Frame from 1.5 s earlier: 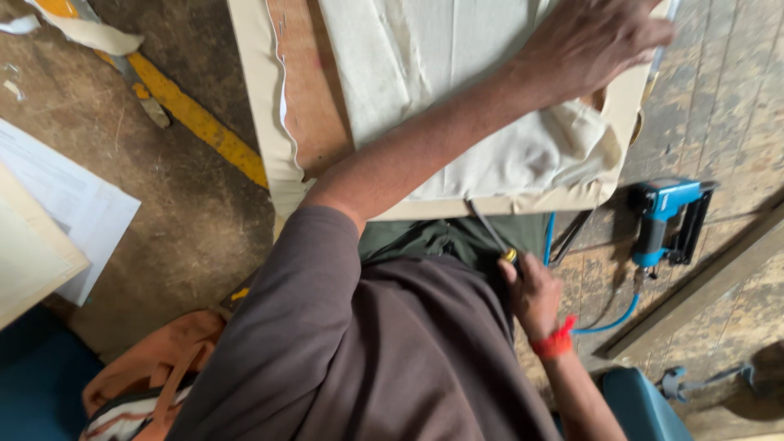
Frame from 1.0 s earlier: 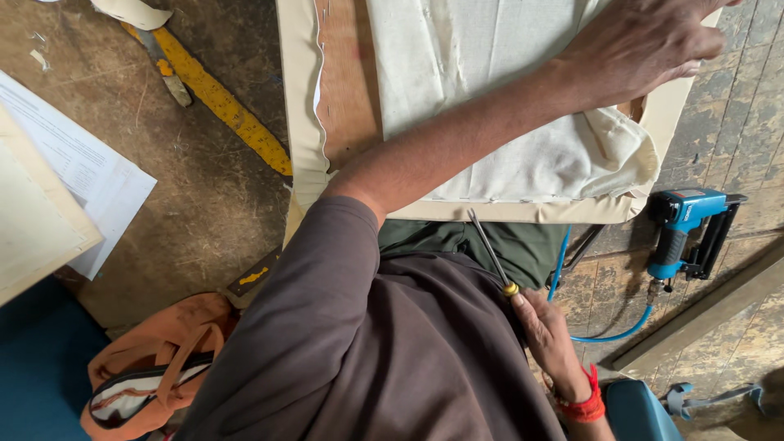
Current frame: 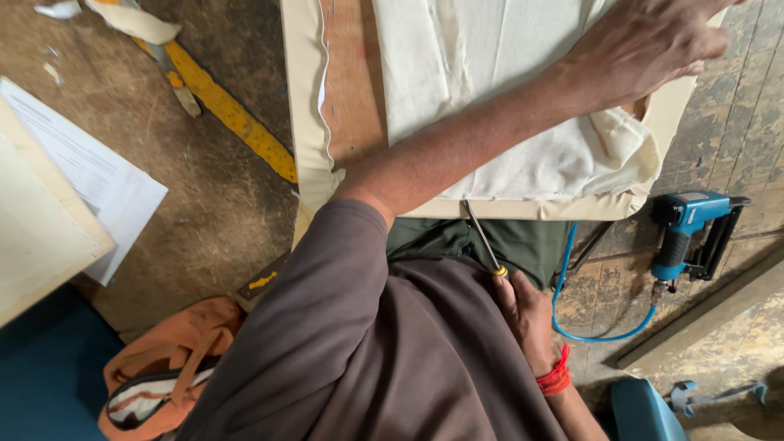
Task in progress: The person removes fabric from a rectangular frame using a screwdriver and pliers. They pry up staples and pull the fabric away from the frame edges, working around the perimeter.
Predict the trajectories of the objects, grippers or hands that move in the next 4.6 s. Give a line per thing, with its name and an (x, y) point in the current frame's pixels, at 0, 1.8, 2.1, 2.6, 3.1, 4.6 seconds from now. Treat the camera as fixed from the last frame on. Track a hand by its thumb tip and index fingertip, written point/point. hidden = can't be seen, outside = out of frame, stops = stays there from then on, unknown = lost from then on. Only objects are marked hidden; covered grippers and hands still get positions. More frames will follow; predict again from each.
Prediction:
cream-edged wooden seat frame: (492, 67) outside (485, 27) (528, 38) stops
white lining fabric: (496, 61) (496, 61) (496, 61) outside (506, 13) (491, 3)
yellow and black screwdriver: (499, 268) hidden (515, 220) (508, 248) (529, 266) (696, 212)
left hand: (700, 56)/(693, 43) (619, 27)/outside (709, 86)/(707, 53) (609, 165)/(642, 139) (637, 188)/(619, 157) (673, 195)/(660, 182)

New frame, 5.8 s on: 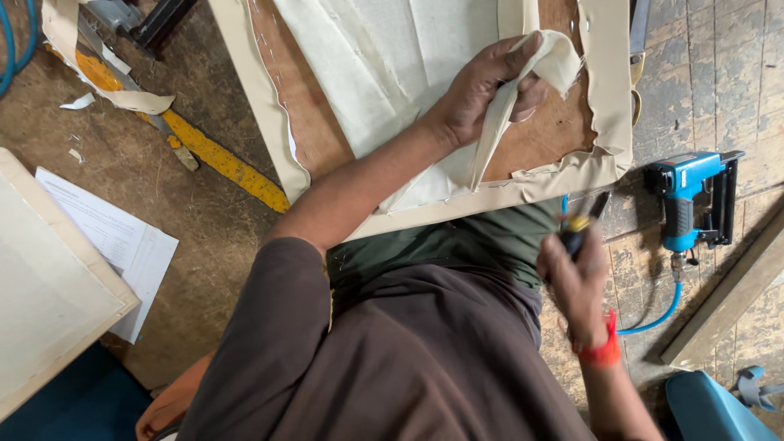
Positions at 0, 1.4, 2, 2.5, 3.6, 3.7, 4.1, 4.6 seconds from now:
white lining fabric: (416, 67) (418, 64) (425, 71) (426, 69) (419, 13) (416, 18) (413, 59) (411, 44)
yellow and black screwdriver: (576, 225) (524, 213) (499, 261) (495, 256) (496, 260) (495, 252) (507, 222) (550, 219)
left hand: (528, 42)/(530, 76) (507, 16)/(530, 45) (573, 58)/(573, 41) (575, 59)/(576, 46) (568, 26)/(581, 9) (558, 27)/(573, 25) outside/(545, 11) outside
right hand: (549, 236)/(549, 224) (526, 244)/(535, 224) (506, 279)/(495, 274) (504, 273)/(490, 268) (494, 281)/(486, 255) (497, 275)/(496, 244) (510, 228)/(511, 208) (533, 239)/(549, 204)

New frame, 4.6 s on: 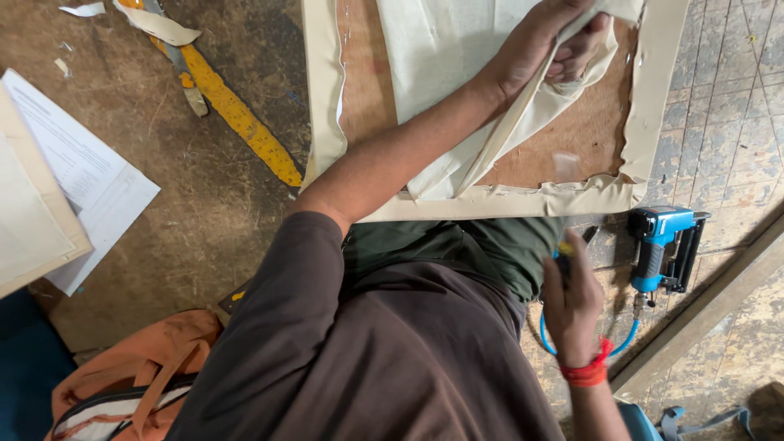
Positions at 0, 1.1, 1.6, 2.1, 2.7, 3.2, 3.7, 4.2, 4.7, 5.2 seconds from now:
cream-edged wooden seat frame: (484, 67) (484, 67) (473, 79) (482, 63) (485, 69) (472, 57) (473, 50) (482, 56) (483, 57) (483, 65)
white lining fabric: (466, 55) (489, 101) (463, 53) (464, 45) (467, 57) (459, 44) (461, 43) (459, 50) (460, 51) (460, 59)
yellow and black screwdriver: (564, 250) (649, 216) (517, 291) (507, 281) (519, 267) (529, 245) (537, 231) (503, 273) stops
left hand: outside/(597, 39) (576, 104)/(574, 19) (492, 183)/(486, 172) (508, 173)/(494, 168) (519, 169)/(489, 157) (516, 169)/(492, 159) (518, 164)/(503, 158) (509, 168)/(509, 158) (515, 170)/(516, 158) (516, 171)/(515, 158)
right hand: (543, 266)/(565, 236) (602, 236)/(627, 238) (520, 328)/(522, 288) (519, 316)/(517, 279) (527, 288)/(526, 258) (530, 265)/(535, 240) (531, 240)/(544, 230) (511, 294)/(509, 277) (516, 289)/(507, 275) (515, 289)/(503, 288)

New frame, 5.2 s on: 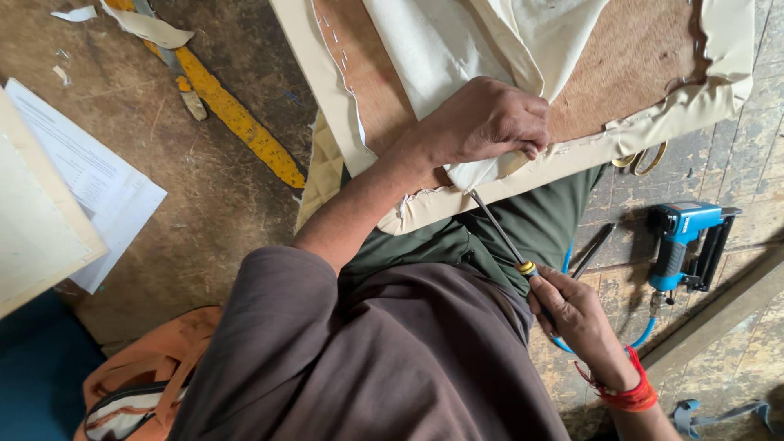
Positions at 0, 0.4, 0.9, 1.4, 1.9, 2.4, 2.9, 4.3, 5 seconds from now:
cream-edged wooden seat frame: (508, 49) (498, 40) (494, 42) (480, 22) (491, 19) (493, 18) (490, 13) outside outside
white lining fabric: (484, 43) (478, 32) (472, 31) (460, 16) (462, 10) (458, 0) outside outside outside
yellow and black screwdriver: (523, 263) (546, 256) (551, 257) (586, 248) (618, 250) (621, 286) (605, 244) (642, 292) (649, 284)
left hand: (542, 161)/(541, 148) (541, 154)/(541, 144) (545, 149)/(542, 137) (549, 141)/(544, 132) (547, 153)/(542, 135) (548, 153)/(545, 134) (445, 16)/(466, 36) (516, 183)/(518, 163) (516, 163)/(528, 142)
right hand: (535, 280)/(522, 278) (529, 262)/(540, 246) (522, 249)/(536, 245) (541, 225)/(560, 215) (547, 214)/(568, 204) (549, 248)/(557, 260) (555, 220)/(576, 217) (573, 244)/(581, 256) (564, 266)/(589, 256)

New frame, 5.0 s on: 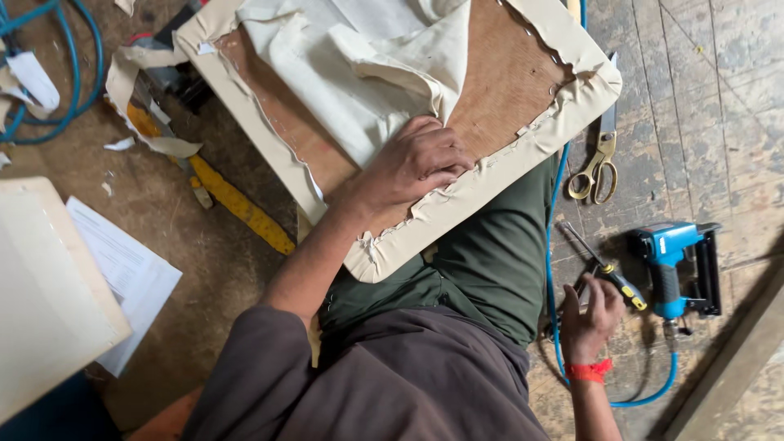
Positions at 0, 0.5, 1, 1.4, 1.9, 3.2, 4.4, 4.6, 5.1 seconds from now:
cream-edged wooden seat frame: (394, 74) (363, 80) (357, 76) (368, 76) (370, 75) (374, 89) (377, 99) (376, 97) (387, 95)
black pincer pliers: (576, 294) (573, 284) (593, 293) (569, 186) (526, 158) (440, 205) (464, 218) (465, 202) (507, 138)
left hand: (459, 188)/(463, 170) (464, 173)/(475, 162) (468, 179)/(473, 160) (476, 181)/(477, 166) (473, 174)/(477, 160) (458, 156)/(472, 150) (448, 143)/(481, 122) (446, 142)/(478, 118) (452, 137)/(473, 107)
right hand: (560, 290)/(581, 276) (546, 291)/(578, 273) (594, 277)/(621, 249) (619, 165)/(599, 169) (564, 171)/(567, 110) (500, 227)/(506, 140) (514, 219)/(508, 160) (527, 177)/(507, 166) (564, 60)/(536, 83)

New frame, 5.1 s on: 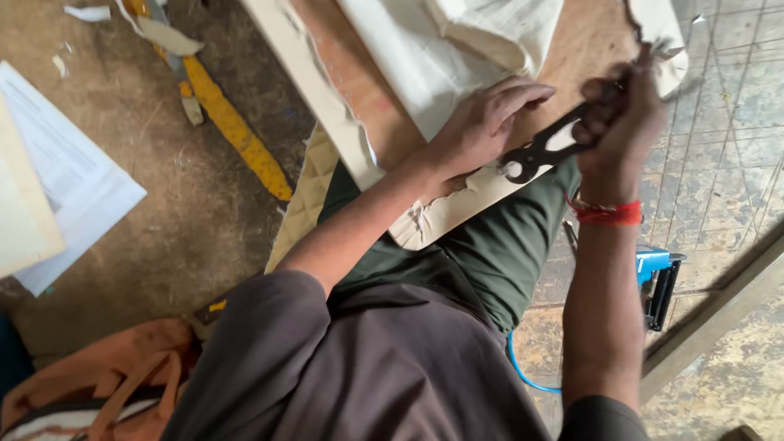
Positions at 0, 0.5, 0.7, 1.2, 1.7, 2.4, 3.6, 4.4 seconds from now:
cream-edged wooden seat frame: (453, 49) (448, 42) (428, 14) (427, 8) (439, 2) outside outside outside
black pincer pliers: (570, 132) (588, 219) (727, 255) (684, 138) (689, 88) (669, 120) (712, 107) (691, 46)
left hand: (506, 116)/(544, 89) (512, 121)/(558, 94) (529, 135)/(561, 111) (532, 163)/(530, 154) (536, 160)/(543, 150) (536, 160)/(545, 149) (541, 164)/(546, 158) (533, 165)/(543, 160)
right hand: (644, 66)/(608, 82) (647, 199)/(634, 180) outside outside outside/(756, 48) (748, 96)/(691, 85) outside outside

